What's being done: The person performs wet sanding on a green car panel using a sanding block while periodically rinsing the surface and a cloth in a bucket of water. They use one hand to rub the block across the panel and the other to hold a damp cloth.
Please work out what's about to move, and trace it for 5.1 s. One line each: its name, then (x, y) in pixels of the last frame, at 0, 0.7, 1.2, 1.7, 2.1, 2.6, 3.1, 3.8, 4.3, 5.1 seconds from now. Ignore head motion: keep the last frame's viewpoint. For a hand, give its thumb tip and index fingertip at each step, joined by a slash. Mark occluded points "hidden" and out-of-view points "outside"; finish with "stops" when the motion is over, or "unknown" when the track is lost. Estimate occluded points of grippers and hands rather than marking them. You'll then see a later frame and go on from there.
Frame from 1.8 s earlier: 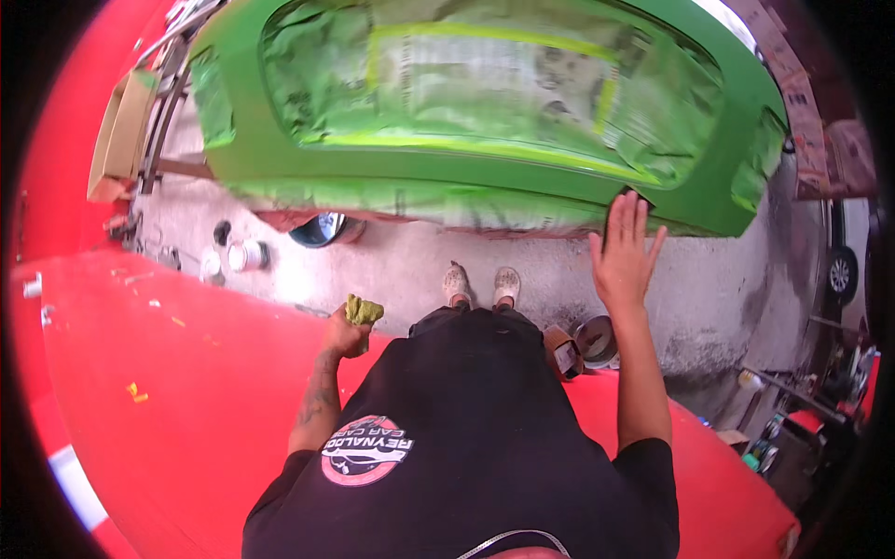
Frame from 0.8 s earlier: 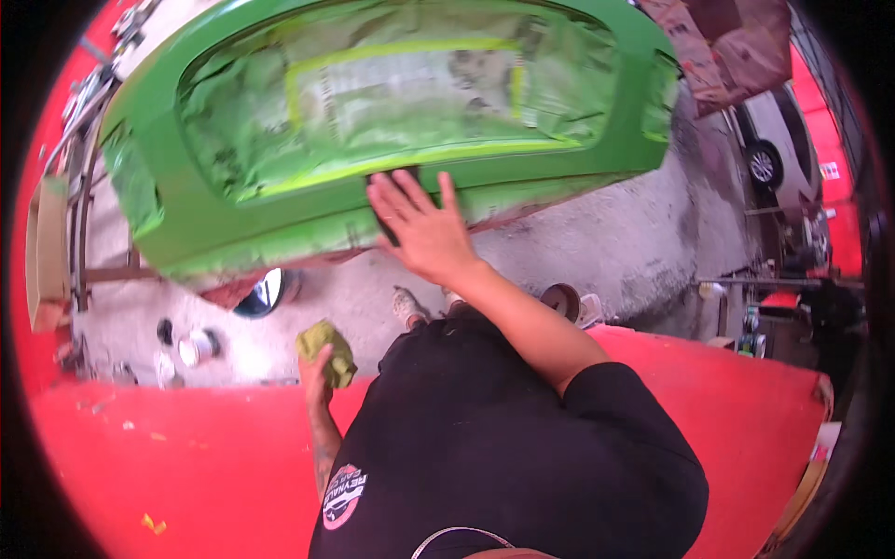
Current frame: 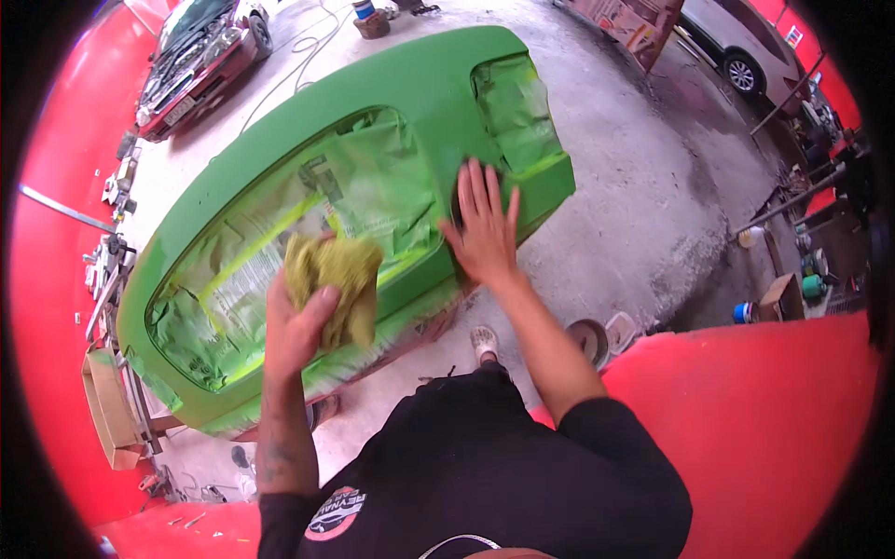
black sanding block: (473, 191) (483, 234) (427, 81) (192, 217) (217, 178) (266, 167) (374, 71) (282, 144) hidden hidden
yellow cloth: (334, 285) (448, 65) (289, 89) (148, 229) (138, 257) (137, 255) (136, 259) (272, 83) (302, 49) (166, 209)
left hand: (333, 290)/(329, 239) (450, 86)/(427, 56) (291, 112)/(273, 103) (159, 232)/(145, 233) (146, 261)/(135, 259) (146, 257)/(134, 258) (145, 257)/(131, 254) (283, 93)/(273, 85) (322, 53)/(302, 51) (180, 199)/(164, 201)
right hand: (439, 222)/(466, 167) (451, 275)/(468, 223) (407, 111)/(419, 66) (190, 258)/(180, 211) (203, 219)/(211, 168) (252, 210)/(254, 159) (337, 87)/(374, 54) (255, 181)/(266, 133) (439, 50)/(462, 31) (431, 48)/(452, 35)

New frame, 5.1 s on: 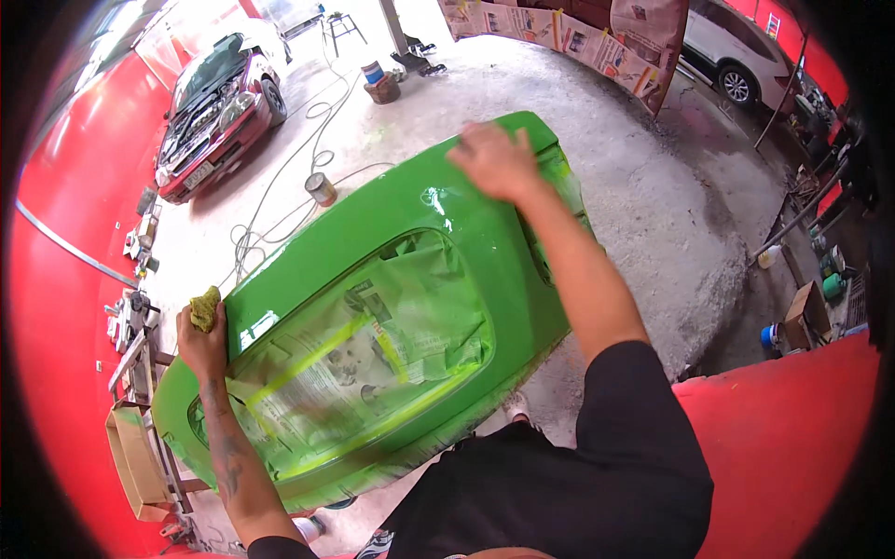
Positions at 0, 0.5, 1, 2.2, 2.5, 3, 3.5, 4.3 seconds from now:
black sanding block: hidden (531, 121) (515, 155) (484, 229) (409, 235) (476, 232) (492, 206) (522, 142)
right hand: (463, 142)/(481, 122) (498, 128)/(518, 113) (497, 164)/(516, 140) (443, 259)/(454, 211) (396, 273)/(395, 227) (441, 263)/(450, 213) (459, 238)/(486, 191) (485, 151)/(515, 128)

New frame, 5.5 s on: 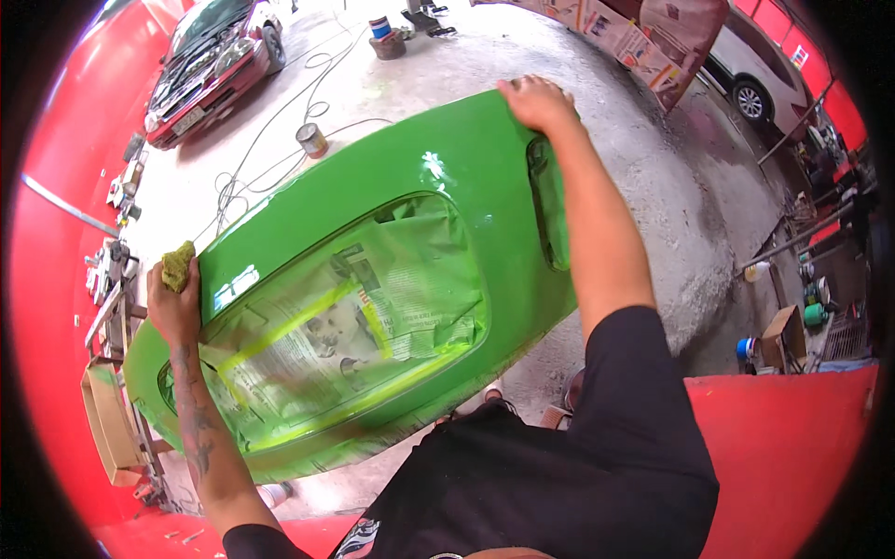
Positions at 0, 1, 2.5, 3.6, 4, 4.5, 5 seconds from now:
black sanding block: hidden (365, 188) (202, 326) (301, 205) (202, 277) (192, 290) (242, 280)
yellow cloth: (178, 266) (178, 270) (140, 317) (142, 313) (144, 322) (163, 298) (187, 266)
left hand: (191, 262)/(170, 261) (192, 262)/(171, 263) (150, 320)/(137, 320) (151, 320)/(144, 317) (154, 326)/(147, 324) (172, 304)/(161, 301) (198, 274)/(181, 268)
right hand: (486, 83)/(511, 77) (346, 230)/(356, 172) (217, 355)/(189, 319) (267, 243)/(288, 187) (203, 314)/(196, 263) (195, 319)/(188, 275) (246, 306)/(247, 252)

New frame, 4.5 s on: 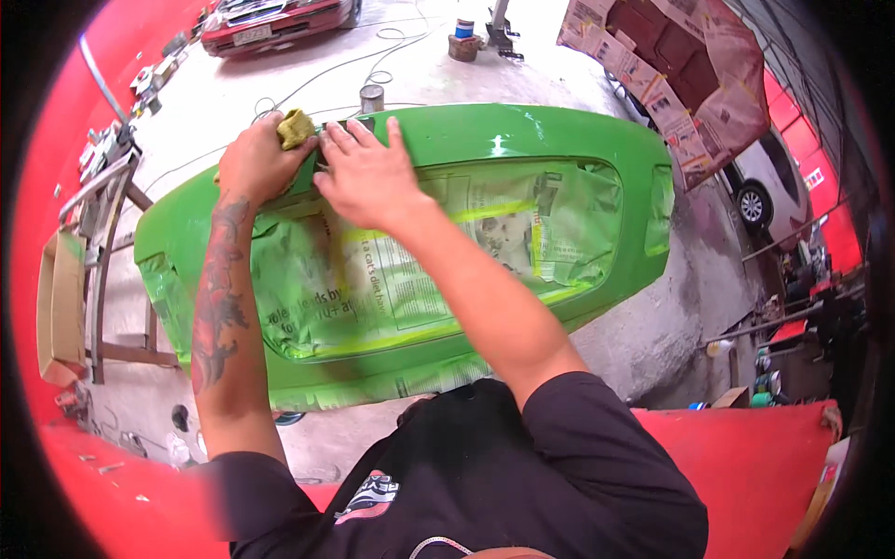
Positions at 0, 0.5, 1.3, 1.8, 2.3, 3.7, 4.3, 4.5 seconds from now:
black sanding block: (345, 138) (425, 156) (612, 167) (561, 158) (591, 156) (653, 151) (589, 135) (642, 144)
yellow cloth: (294, 130) (362, 112) (431, 94) (425, 98) (422, 96) (424, 102) (423, 105) (439, 99)
left hand: (308, 140)/(281, 134) (377, 125)/(345, 111) (448, 106)/(414, 87) (442, 106)/(410, 85) (440, 105)/(407, 89) (438, 109)/(410, 89) (435, 109)/(410, 94) (444, 109)/(421, 93)
right hand: (333, 169)/(344, 124) (418, 181)/(440, 136) (571, 163)/(587, 146) (548, 165)/(566, 140) (576, 162)/(588, 138) (637, 135)/(644, 135) (586, 155)/(593, 129) (618, 149)/(627, 133)

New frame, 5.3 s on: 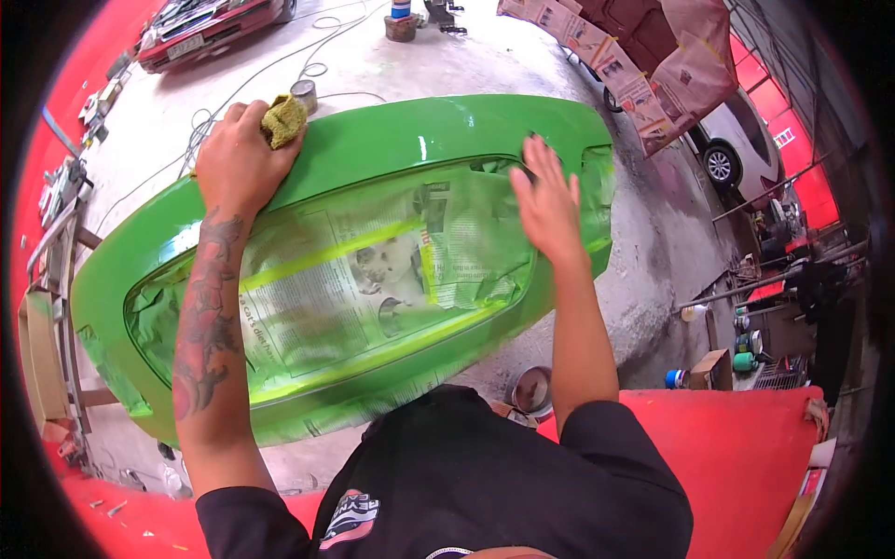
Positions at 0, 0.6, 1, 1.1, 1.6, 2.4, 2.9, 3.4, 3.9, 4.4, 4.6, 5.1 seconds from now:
black sanding block: (536, 152) (549, 176) (571, 162) (567, 162) (536, 175) (572, 154) (589, 144) (478, 114) (425, 136) (513, 160) (449, 158) (558, 199)
yellow cloth: (284, 120) (277, 118) (277, 118) (277, 120) (261, 128) (255, 129) (256, 134) (263, 129) (265, 128) (275, 120) stops
left hand: (300, 126)/(268, 112) (296, 122)/(263, 107) (296, 122)/(261, 108) (293, 123)/(259, 109) (285, 129)/(251, 120) (278, 131)/(251, 123) (279, 131)/(252, 123) (282, 130)/(253, 123) (289, 127)/(256, 114) (297, 125)/(261, 112) stops
right hand: (510, 176)/(529, 145) (532, 185)/(555, 162) (537, 169)/(562, 148) (535, 173)/(560, 152) (513, 181)/(539, 150) unknown

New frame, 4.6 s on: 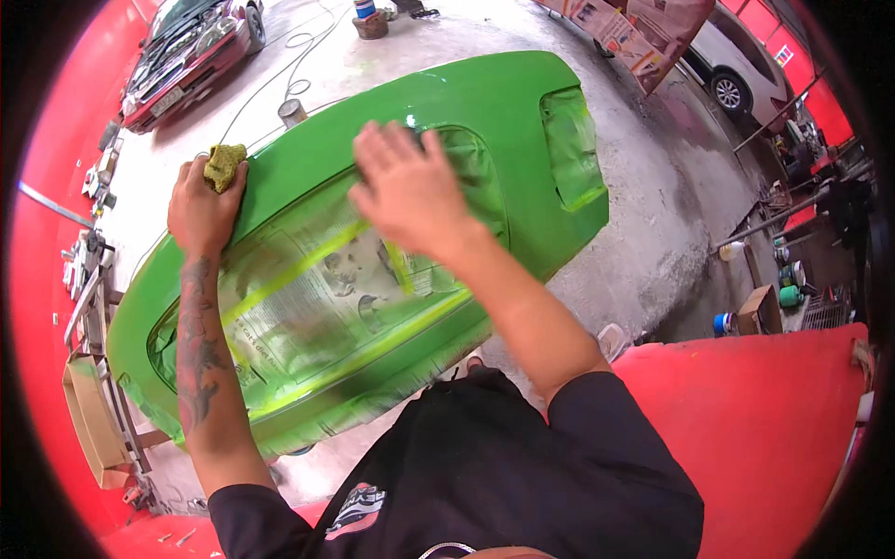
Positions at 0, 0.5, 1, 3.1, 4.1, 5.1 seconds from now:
black sanding block: (387, 148) (522, 156) (510, 172) (523, 62) hidden (156, 342)
yellow cloth: (224, 165) (222, 166) (222, 167) (217, 176) (126, 292) (119, 292)
left hand: (239, 164)/(209, 159) (241, 161)/(209, 157) (240, 164)/(209, 160) (232, 171)/(211, 170) (138, 292)/(123, 293) (127, 294)/(126, 304)
right hand: (366, 182)/(378, 131) (496, 193)/(519, 146) (483, 212)/(501, 158) (513, 59)/(527, 48) (339, 157)/(337, 108) (174, 366)/(152, 341)

